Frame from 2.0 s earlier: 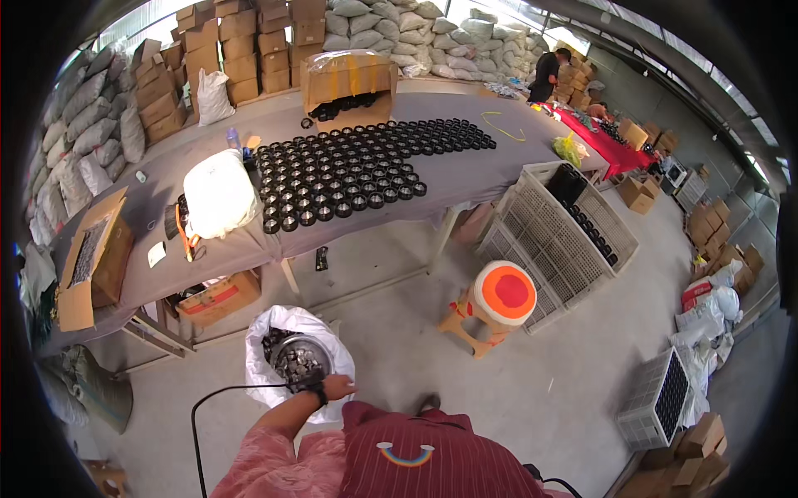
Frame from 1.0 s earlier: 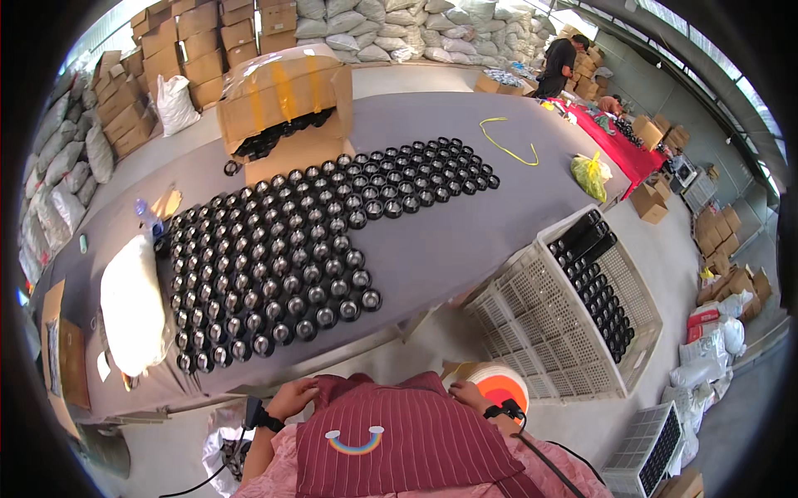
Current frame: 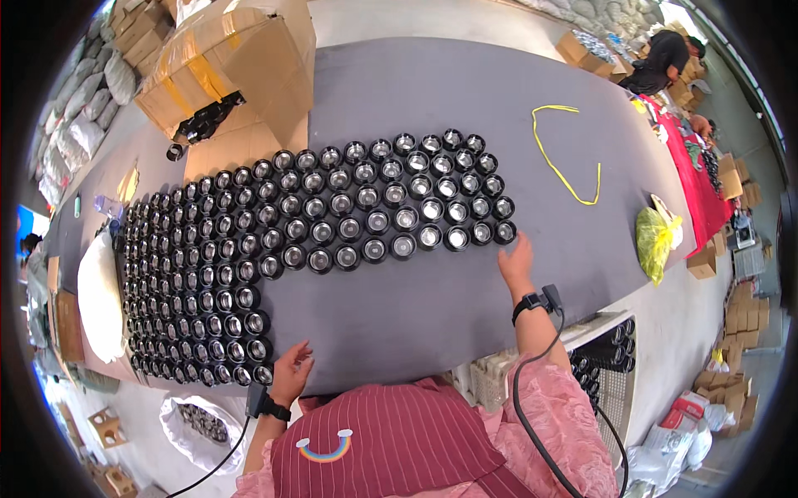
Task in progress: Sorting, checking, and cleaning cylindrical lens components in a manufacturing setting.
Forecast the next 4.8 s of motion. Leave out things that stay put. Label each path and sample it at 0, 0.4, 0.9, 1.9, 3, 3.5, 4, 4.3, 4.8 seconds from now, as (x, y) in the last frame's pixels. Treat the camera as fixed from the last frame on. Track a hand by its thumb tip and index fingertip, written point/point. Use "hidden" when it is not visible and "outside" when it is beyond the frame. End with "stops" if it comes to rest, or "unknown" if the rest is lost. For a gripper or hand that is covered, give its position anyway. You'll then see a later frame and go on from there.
stack of black lens cups: (505, 232) (508, 233) (482, 229) (465, 242) (439, 239) (438, 239) (410, 248) stops
stack of black lens cups: hidden (294, 259) (294, 259) (271, 266) (298, 267) (323, 269) (321, 267) (353, 266) (355, 268)
left hand: (311, 363)/(307, 344) (310, 348)/(303, 329) (295, 318)/(286, 300) (279, 276)/(259, 252) (309, 277)/(286, 250) (329, 284)/(313, 249) (327, 280)/(310, 246) (353, 281)/(341, 244) (361, 283)/(333, 249)
right hand: (502, 252)/(519, 233) (500, 242)/(515, 221) (476, 241)/(482, 216) (461, 257)/(470, 223) (434, 256)/(449, 219) (430, 256)/(451, 222) (405, 265)/(422, 229) (401, 271)/(425, 232) (396, 270)/(416, 239)

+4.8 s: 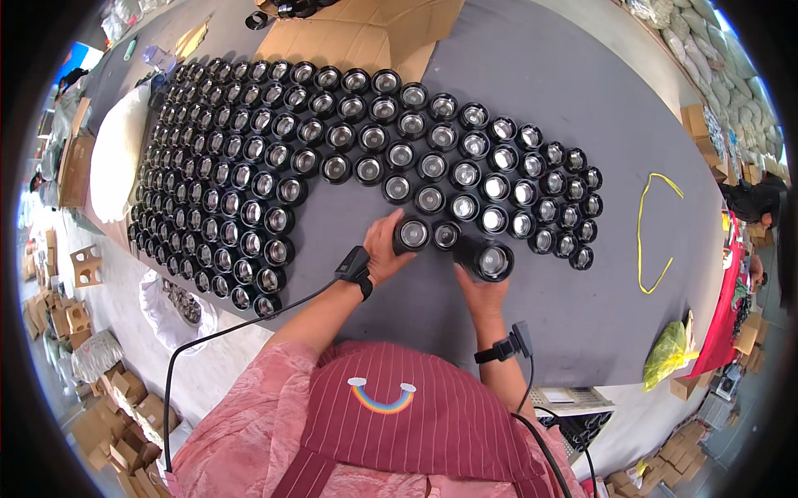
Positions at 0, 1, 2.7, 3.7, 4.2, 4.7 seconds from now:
stack of black lens cups: (486, 259) (448, 237) (527, 449) (563, 407) (572, 427) (572, 427)
left hand: (411, 256)/(401, 209) (446, 261)/(450, 214) (487, 398)/(513, 387) (455, 374)/(472, 362) (427, 360)/(438, 344) (365, 282)/(366, 260)
right hand: (456, 266)/(493, 246) (432, 253)/(460, 224) (509, 431)/(524, 439) (547, 410)/(550, 417) (559, 433)/(563, 438) (567, 294)/(588, 285)

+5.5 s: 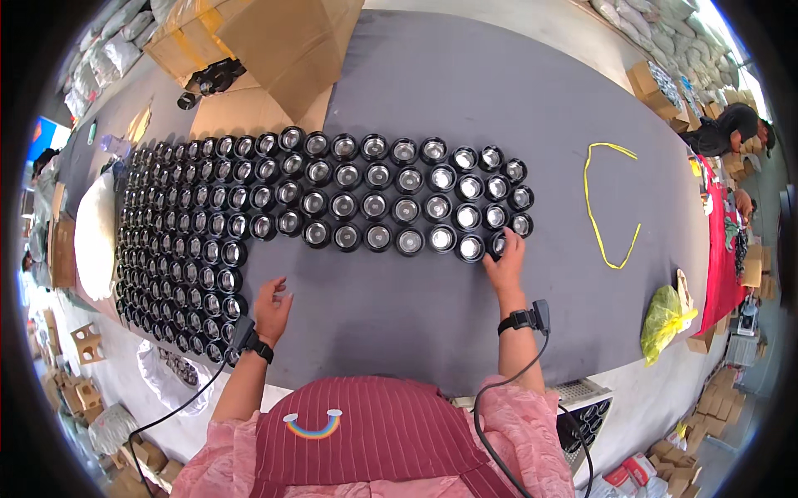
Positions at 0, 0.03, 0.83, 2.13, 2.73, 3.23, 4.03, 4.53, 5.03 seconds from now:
stack of black lens cups: (497, 245) (499, 245) (473, 247) (446, 238) (449, 242) (412, 241) (384, 237) (375, 230) (375, 236)
stack of black lens cups: (289, 223) (289, 223) (262, 228) (287, 230) (314, 238) (344, 241) (340, 245) hidden hidden
left hand: (287, 298)/(281, 280) (286, 295)/(280, 277) (268, 243)/(252, 217) (295, 245)/(276, 211) (324, 254)/(308, 217) (350, 259)/(332, 215) (344, 260)/(327, 229) (377, 253)/(361, 205) (377, 262)/(368, 218)
right hand: (485, 255)/(505, 227) (486, 256)/(506, 227) (466, 260)/(489, 228) (439, 255)/(469, 222) (435, 254)/(479, 229) (401, 261)/(440, 224) (378, 255)/(402, 223) (370, 252)/(389, 222) (376, 256)/(390, 228)

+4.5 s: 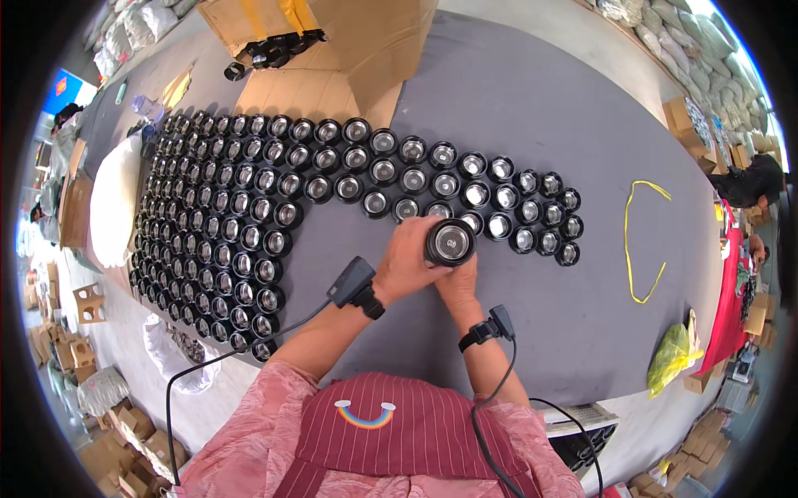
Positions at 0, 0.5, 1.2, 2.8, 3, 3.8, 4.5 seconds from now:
stack of black lens cups: (449, 244) (443, 248) (557, 433) (557, 441) (549, 462) hidden hidden
stack of black lens cups: hidden hidden hidden hidden hidden (355, 207) (320, 193)
left hand: (446, 266)/(440, 218) (438, 273)/(436, 229) (525, 446)/(560, 415) (487, 437)/(517, 417) (490, 442)/(519, 418) (451, 360)/(457, 333) (327, 218)/(311, 184)
right hand: (427, 260)/(452, 234) (430, 264)/(450, 240) (515, 423)/(548, 420) (544, 433)/(550, 440) (536, 430)/(541, 434) (563, 396)/(569, 395) (556, 260)/(580, 242)

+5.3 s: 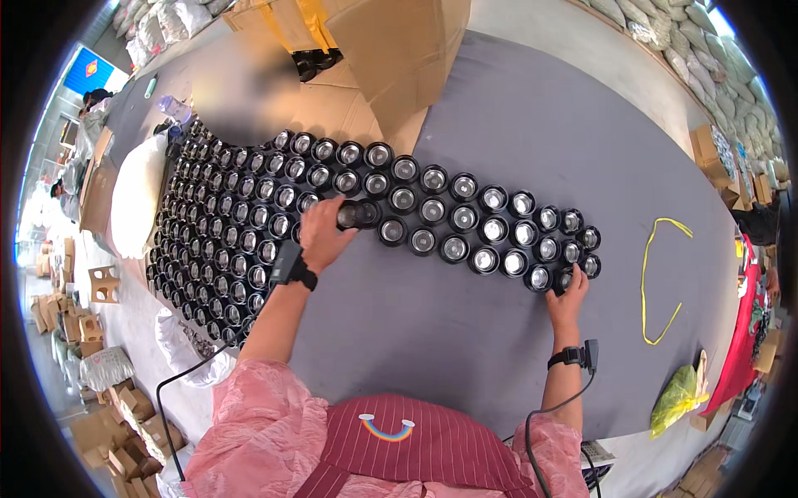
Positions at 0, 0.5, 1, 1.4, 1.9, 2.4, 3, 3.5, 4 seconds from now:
stack of black lens cups: (564, 281) (542, 276) (541, 277) (517, 262) (519, 264) (488, 259) (494, 261) (477, 243) (472, 246)
stack of black lens cups: (355, 215) (364, 211) (386, 228) (390, 230) (420, 240) (417, 236) (458, 245) (449, 249) hidden
left hand: (352, 229)/(340, 195) (363, 228)/(358, 192) (387, 246)/(378, 209) (391, 247)/(384, 206) (422, 260)/(420, 218) (420, 257)/(404, 212) (455, 268)/(445, 222) (458, 264)/(446, 225) (454, 265)/(446, 234)
right hand: (554, 290)/(576, 264) (532, 289)/(559, 259) (528, 288)/(560, 261) (506, 277)/(534, 244) (502, 276)/(540, 255) (475, 274)/(505, 248) (474, 274)/(510, 252) (455, 261)/(495, 229) (442, 273)/(482, 235)

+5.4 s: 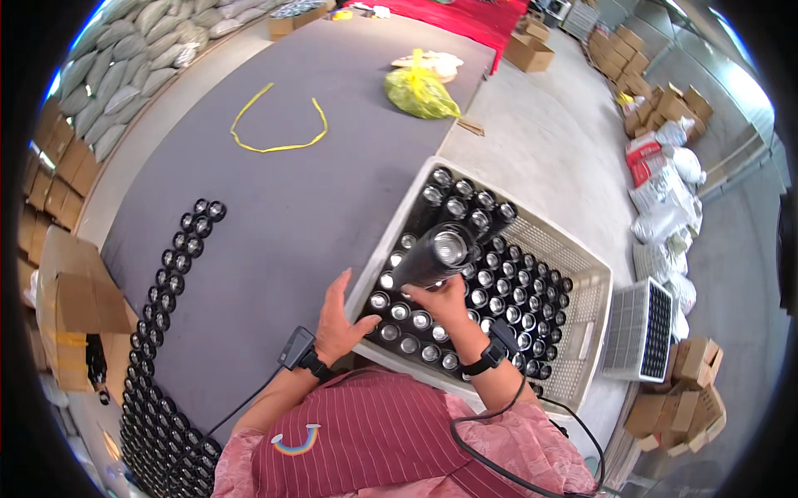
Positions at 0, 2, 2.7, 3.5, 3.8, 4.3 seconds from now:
stack of black lens cups: (434, 258) (461, 235) hidden hidden hidden hidden
stack of black lens cups: (217, 212) (217, 212) (220, 212) (217, 227) (219, 228) (200, 244)
left hand: (371, 318)/(344, 273) (253, 379)/(236, 370) (187, 384)/(172, 381) (163, 370)/(148, 371) (161, 369)/(146, 369) (159, 366)/(142, 364)
right hand: (404, 291)/(421, 260) (479, 252)/(480, 235) (233, 219)/(222, 195) (228, 234)/(216, 215) (230, 234)/(221, 213) (214, 251)/(198, 229)

